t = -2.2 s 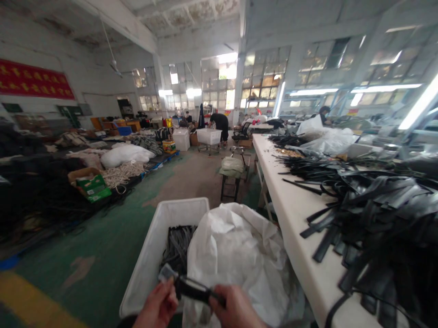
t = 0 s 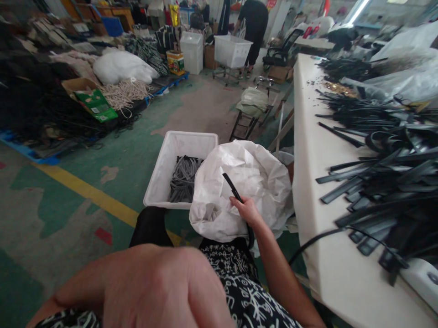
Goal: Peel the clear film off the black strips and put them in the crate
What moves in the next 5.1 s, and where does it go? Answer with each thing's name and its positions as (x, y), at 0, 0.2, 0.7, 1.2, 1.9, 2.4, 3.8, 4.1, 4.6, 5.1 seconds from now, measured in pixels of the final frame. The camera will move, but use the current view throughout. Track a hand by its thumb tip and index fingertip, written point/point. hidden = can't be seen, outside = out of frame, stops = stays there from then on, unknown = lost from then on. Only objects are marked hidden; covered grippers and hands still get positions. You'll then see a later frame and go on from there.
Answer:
black strip: (234, 190) (234, 196) (250, 212) (243, 181) (236, 176) (229, 178) (210, 211) (209, 214) (201, 205) (192, 195)
black strip: hidden hidden hidden hidden hidden hidden hidden hidden (219, 215) (205, 204)
clear film sleeve: hidden hidden (219, 217) (223, 218) (218, 210) (214, 207) (189, 188) (192, 193) (185, 181) (179, 171)
right hand: (231, 199)/(229, 206) (229, 207)/(232, 211) (236, 216)/(234, 220) (229, 187)/(222, 192) (223, 181)/(218, 185) (217, 176)/(212, 181) (210, 224)/(211, 244) (206, 222)/(207, 243) (212, 218)/(210, 228) (200, 207)/(201, 218)

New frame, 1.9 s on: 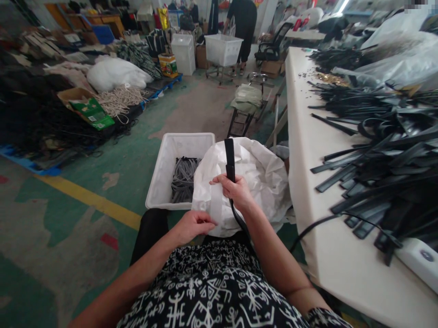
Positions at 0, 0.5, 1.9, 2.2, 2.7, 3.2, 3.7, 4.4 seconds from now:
black strip: (231, 171) (224, 174) (209, 207) (207, 210) (200, 202) (190, 193) (189, 200) (194, 199)
black strip: hidden hidden hidden hidden (217, 210) (204, 201) (208, 207) (209, 204)
clear film sleeve: (216, 205) (212, 203) (186, 186) (190, 191) (183, 180) (176, 171) (175, 182) (181, 187)
left hand: (214, 227)/(215, 228) (216, 224)/(217, 224) (189, 188)/(189, 189) (196, 195)/(196, 196) (190, 191)/(188, 194) (182, 187)/(181, 190) (180, 191)/(179, 193) (188, 194)/(186, 195)
right hand: (218, 177)/(214, 182) (213, 173)/(209, 178) (210, 219)/(212, 238) (205, 218)/(207, 239) (211, 213)/(210, 224) (199, 204)/(200, 215) (200, 207)/(202, 217) (202, 207)/(204, 216)

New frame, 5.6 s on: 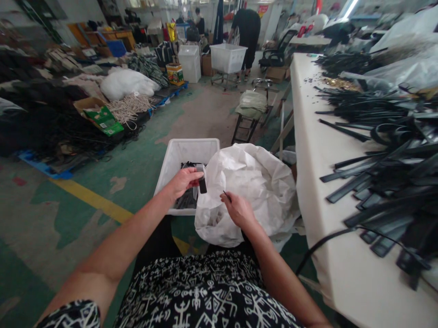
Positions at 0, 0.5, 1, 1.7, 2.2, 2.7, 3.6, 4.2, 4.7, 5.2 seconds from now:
black strip: (202, 183) (200, 156) hidden hidden hidden hidden hidden hidden hidden hidden
black strip: (227, 197) (246, 213) (240, 199) (243, 212) (239, 227) (230, 214) (205, 221) (200, 221) (192, 212) (199, 207)
clear film sleeve: (201, 169) (200, 139) hidden hidden hidden hidden hidden hidden hidden hidden
clear film sleeve: hidden hidden hidden (223, 216) (218, 230) (213, 229) (104, 193) (172, 202) (172, 192) (179, 190)
left hand: (205, 174)/(202, 176) (201, 153)/(201, 151) (205, 215)/(206, 206) (216, 215)/(231, 231) (216, 219)/(220, 224) (219, 241)/(224, 238) (172, 190)/(170, 195) (190, 204)/(195, 208) (182, 197)/(181, 199) (190, 199)/(191, 199)
right hand: (222, 197)/(222, 203) (244, 215)/(246, 213) (238, 204)/(241, 202) (230, 209)/(224, 214) (225, 222)/(219, 225) (213, 203)/(212, 209) (195, 223)/(190, 235) (187, 225)/(186, 235) (200, 226)/(197, 231) (209, 217)/(204, 202)

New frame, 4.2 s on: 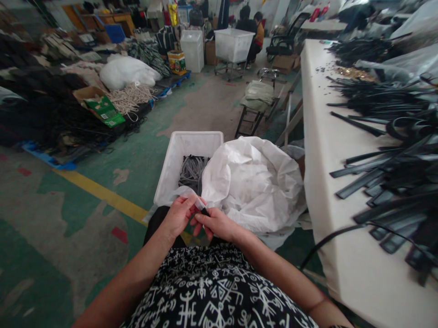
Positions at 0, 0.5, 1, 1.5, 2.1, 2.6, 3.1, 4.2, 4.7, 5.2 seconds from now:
black strip: (205, 214) (198, 205) (205, 200) (204, 201) (206, 201) (211, 201) (212, 201) hidden hidden hidden
clear film sleeve: (177, 195) (177, 184) (184, 183) (188, 182) (188, 187) (193, 191) (203, 187) hidden hidden hidden
left hand: (196, 197)/(200, 201) (188, 190)/(186, 192) (195, 192)/(196, 192) (198, 191)/(199, 192) (194, 190)/(194, 190) (198, 193)/(197, 193) (211, 192)/(209, 192) (201, 234)/(203, 231) unknown
right hand: (193, 217)/(192, 227) (206, 219)/(203, 224) (215, 211)/(210, 195) (212, 206)/(209, 189) (218, 206)/(212, 190) (223, 208)/(217, 191) (220, 201)/(221, 186) unknown

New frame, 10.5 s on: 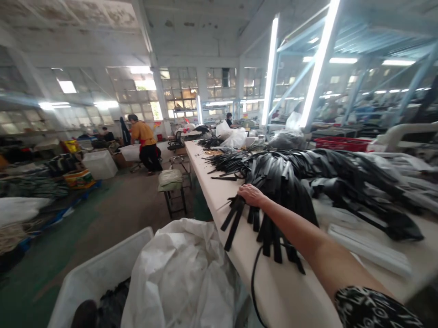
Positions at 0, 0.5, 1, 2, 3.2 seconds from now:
bunch of black strips: (239, 209) (228, 222) (156, 264) outside outside
right hand: (243, 197)/(241, 197) (232, 211)/(229, 210) (132, 270)/(138, 284) outside outside

